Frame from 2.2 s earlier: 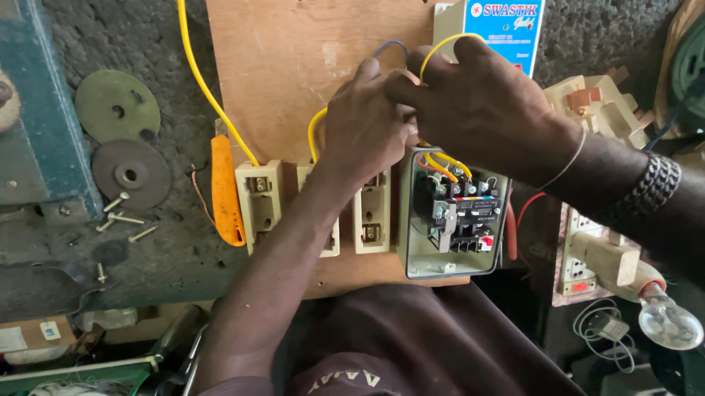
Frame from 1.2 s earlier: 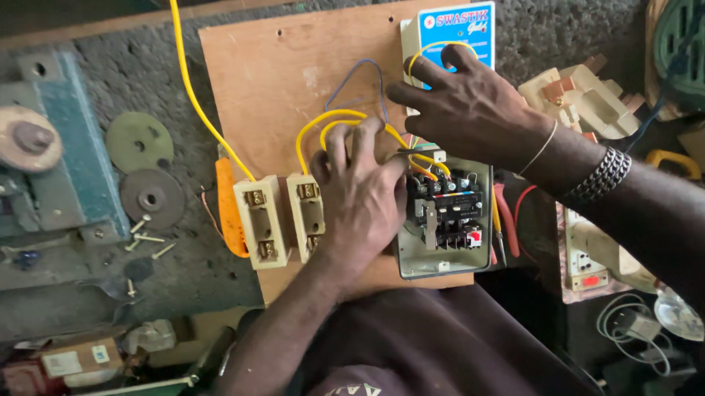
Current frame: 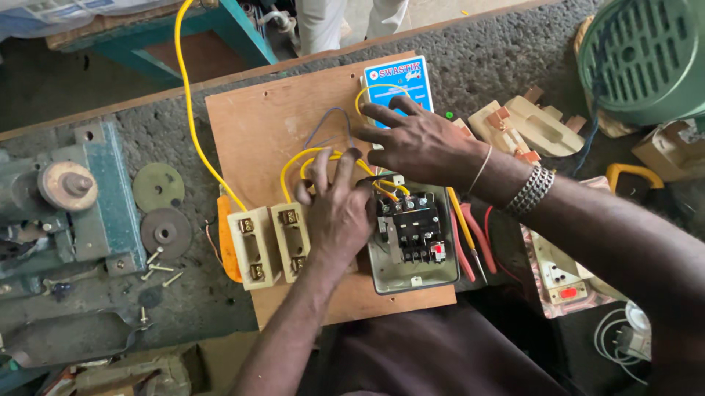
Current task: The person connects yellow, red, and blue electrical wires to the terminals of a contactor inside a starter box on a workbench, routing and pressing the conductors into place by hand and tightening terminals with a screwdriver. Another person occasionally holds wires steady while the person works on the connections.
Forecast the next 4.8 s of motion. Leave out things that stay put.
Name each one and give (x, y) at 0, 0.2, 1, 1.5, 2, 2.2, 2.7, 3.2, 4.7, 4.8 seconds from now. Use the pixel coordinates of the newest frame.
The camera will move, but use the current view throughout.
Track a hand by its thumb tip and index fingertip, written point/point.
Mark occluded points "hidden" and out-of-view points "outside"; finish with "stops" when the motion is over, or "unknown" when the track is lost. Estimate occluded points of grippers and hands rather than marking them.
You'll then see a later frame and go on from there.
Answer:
thin yellow wire: (363, 92) (340, 111) (400, 172) (410, 168) hidden hidden hidden hidden hidden hidden
left hand: (367, 196)/(369, 190) (369, 201)/(366, 202) (392, 175)/(381, 156) (402, 171)/(403, 156) (389, 193)/(392, 195) (398, 195)/(392, 201) (409, 193)/(408, 192) stops
right hand: (385, 169)/(378, 162) (403, 184)/(379, 177) (426, 178)/(420, 153) (431, 163)/(426, 161) (434, 215)/(426, 193) (423, 224)/(425, 195) (437, 202)/(428, 184) (436, 199)/(425, 186) (426, 209)/(420, 189) (421, 210)/(421, 192)

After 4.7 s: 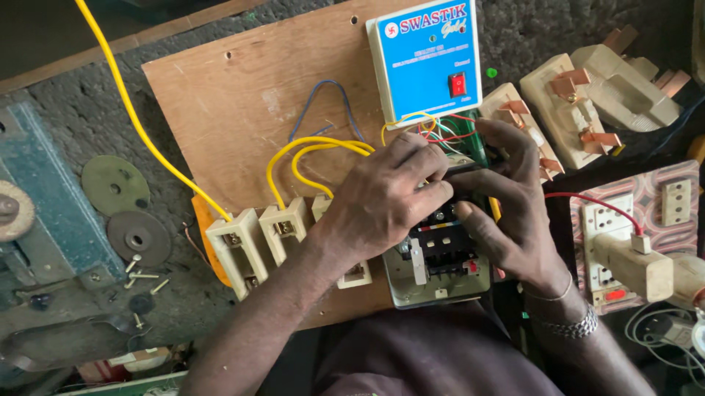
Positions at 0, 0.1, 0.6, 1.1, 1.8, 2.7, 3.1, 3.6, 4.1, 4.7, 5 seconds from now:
thin yellow wire: hidden hidden hidden hidden (420, 159) (443, 167) (444, 168) (427, 156) (437, 172) (438, 189) (439, 197)
left hand: (438, 198)/(437, 194) (438, 198)/(440, 194) (441, 195)/(441, 192) (440, 192)/(451, 186) (385, 171)/(392, 166) (445, 179)/(446, 177) (422, 193)/(433, 198) (419, 206)/(425, 207) (426, 198)/(424, 202) (427, 177)/(433, 197) (424, 189)/(421, 202)
right hand: (458, 216)/(450, 185) (452, 215)/(451, 188) (457, 205)/(451, 187) (448, 212)/(446, 178) (444, 209)/(452, 203) (445, 206)/(455, 201) (445, 206)/(454, 202) (448, 208)/(452, 200) (450, 212)/(449, 192) (448, 206)/(453, 196) (506, 207)/(500, 192)

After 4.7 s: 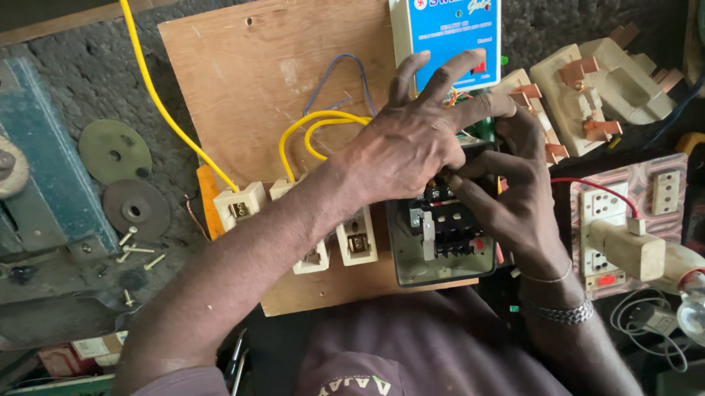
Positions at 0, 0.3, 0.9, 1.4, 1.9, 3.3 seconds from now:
yellow screwdriver with green handle: (503, 179) (503, 179) (504, 128) (682, 285) (600, 302) hidden
left hand: (436, 159)/(441, 178) (432, 170)/(430, 183) (427, 173)/(420, 181) (424, 170)/(425, 180) (430, 173)/(430, 184) (432, 173)/(429, 179)
right hand: (455, 187)/(461, 178) (513, 188)/(508, 174) (497, 180)/(499, 162) (629, 250)/(666, 218) (619, 301)/outside unknown

